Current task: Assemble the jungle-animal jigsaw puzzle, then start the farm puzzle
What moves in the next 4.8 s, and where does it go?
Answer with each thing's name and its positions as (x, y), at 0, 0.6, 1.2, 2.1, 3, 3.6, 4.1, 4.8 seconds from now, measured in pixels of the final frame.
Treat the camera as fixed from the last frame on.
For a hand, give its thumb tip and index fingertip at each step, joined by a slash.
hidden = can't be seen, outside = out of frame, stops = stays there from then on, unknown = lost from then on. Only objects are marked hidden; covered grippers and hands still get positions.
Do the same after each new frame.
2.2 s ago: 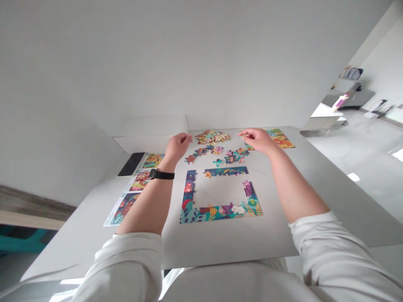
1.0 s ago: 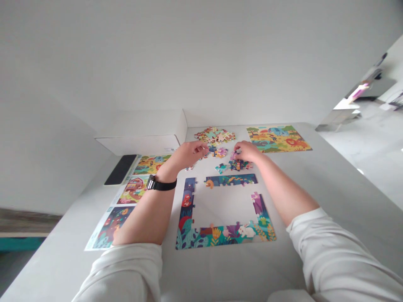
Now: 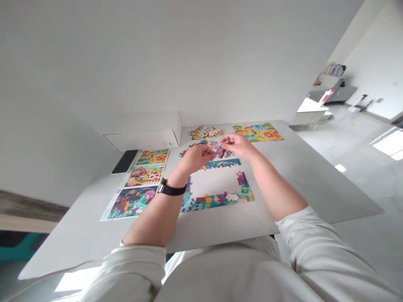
purple edge puzzle piece: (220, 152) (223, 151) (236, 161) (239, 169) (240, 167) (240, 167) (239, 169) (238, 171)
left hand: (216, 156)/(212, 158) (222, 154)/(216, 159) (232, 174)/(233, 172) (239, 187)/(241, 177) (241, 184)/(242, 174) (242, 182)/(241, 172) (242, 183)/(241, 172) (220, 159)/(222, 160)
right hand: (218, 147)/(220, 144) (225, 148)/(226, 147) (235, 161)/(239, 159) (238, 169)/(241, 167) (238, 165)/(236, 160) stops

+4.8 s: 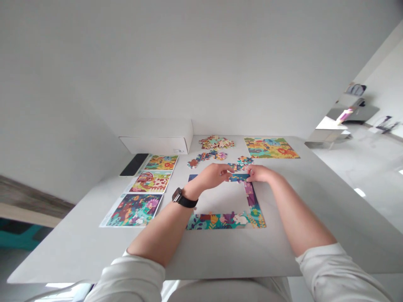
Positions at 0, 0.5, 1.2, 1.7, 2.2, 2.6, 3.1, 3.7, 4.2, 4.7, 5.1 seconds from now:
left hand: (231, 174)/(233, 175) (202, 143)/(203, 149) (213, 161)/(216, 157) (217, 165)/(220, 164) (216, 165)/(216, 159) (204, 157)/(208, 155) (194, 156)/(196, 151) (194, 153)/(196, 151) (191, 152)/(194, 150) (192, 156)/(195, 155) (191, 169)/(193, 162)
right hand: (248, 181)/(248, 177) (245, 162)/(244, 161) (228, 159)/(224, 154) (226, 162)/(227, 162) stops

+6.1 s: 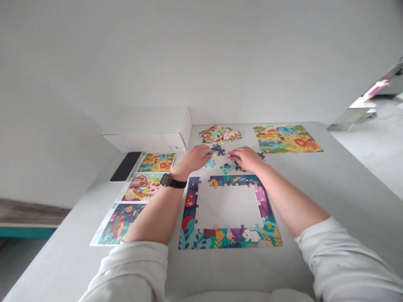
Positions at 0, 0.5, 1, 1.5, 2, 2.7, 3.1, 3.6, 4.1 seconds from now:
dark blue edge puzzle piece: hidden hidden (206, 147) (221, 154) (219, 175) (209, 179) (209, 181) (208, 180) (202, 183)
left hand: (209, 156)/(212, 153) (217, 159)/(218, 151) (209, 146)/(206, 140) (220, 156)/(219, 154) (214, 167)/(215, 163) (208, 175)/(205, 174) (208, 175)/(205, 172) (198, 169)/(198, 171) (196, 177)/(197, 174)
right hand: (233, 158)/(229, 156) (233, 158)/(229, 155) (232, 156)/(229, 154) (226, 155)/(222, 154) (219, 179)/(225, 174) (217, 182)/(208, 173) (217, 181)/(209, 176) (213, 182)/(208, 176) (209, 184)/(205, 180)

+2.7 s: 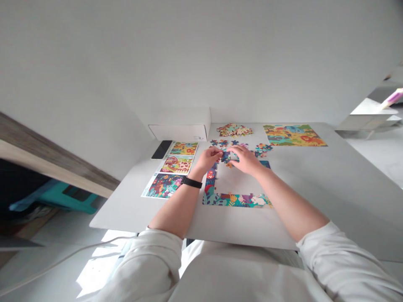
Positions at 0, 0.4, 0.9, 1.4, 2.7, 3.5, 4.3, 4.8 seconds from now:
dark blue edge puzzle piece: (226, 156) (226, 156) (224, 159) (219, 163) stops
left hand: (225, 154)/(222, 154) (225, 152)/(223, 153) (217, 152)/(216, 154) (214, 160)/(215, 158) (222, 166)/(220, 162) (219, 162)/(219, 161) (210, 152)/(215, 152) (212, 140)/(214, 145)
right hand: (231, 160)/(225, 153) (232, 159)/(226, 155) (228, 162)/(224, 158) (224, 166)/(221, 163) (227, 165)/(224, 163) (228, 168)/(225, 169) (266, 154)/(263, 155) (261, 155)/(262, 160)

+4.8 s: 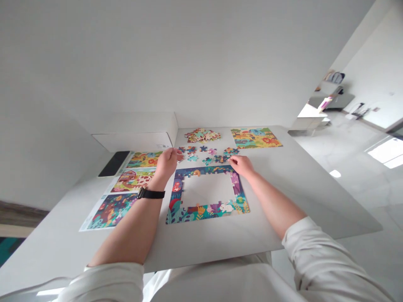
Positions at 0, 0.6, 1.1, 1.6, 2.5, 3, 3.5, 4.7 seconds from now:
reddish-brown puzzle piece: (180, 158) (180, 158) (180, 158) (180, 159) (189, 154) (204, 167) (199, 180) (191, 193)
left hand: (175, 150)/(180, 155) (183, 138)/(186, 139) (174, 147)/(174, 149) (184, 162)/(180, 160) (189, 151)/(187, 151) (204, 163)/(199, 163) (195, 181)/(190, 180) (185, 189)/(186, 188)
right hand: (229, 160)/(230, 166) (230, 159)/(231, 163) (232, 159)/(231, 162) (230, 160)/(230, 163) (231, 159)/(231, 162) (209, 166)/(208, 165) (204, 179)/(207, 180) (200, 195)/(195, 189)

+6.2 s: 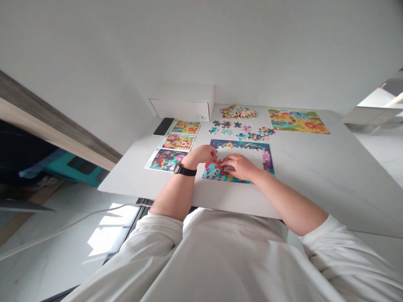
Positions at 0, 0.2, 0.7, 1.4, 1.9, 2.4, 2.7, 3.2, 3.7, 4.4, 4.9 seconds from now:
teal puzzle piece: hidden hidden hidden (214, 130) (214, 130) (214, 130) (214, 130) (244, 135) (249, 143) (247, 152) (250, 156)
left hand: (214, 163)/(214, 161) (214, 163)/(214, 161) (215, 166)/(214, 162) (209, 133)/(206, 144) (206, 130)/(205, 117) (212, 134)/(214, 129) (212, 132)/(210, 128) (243, 130)/(235, 130) (246, 146)/(242, 137) (243, 152)/(241, 151) (243, 157)/(243, 157)
right hand: (225, 171)/(219, 168) (225, 171)/(219, 169) (225, 173)/(220, 171) (249, 147)/(245, 146) (260, 140)/(257, 141) (258, 142)/(255, 143) (257, 142)/(254, 143) (257, 139)/(254, 139) (254, 147)/(253, 147) (248, 152)/(249, 152) (250, 154)/(251, 153)

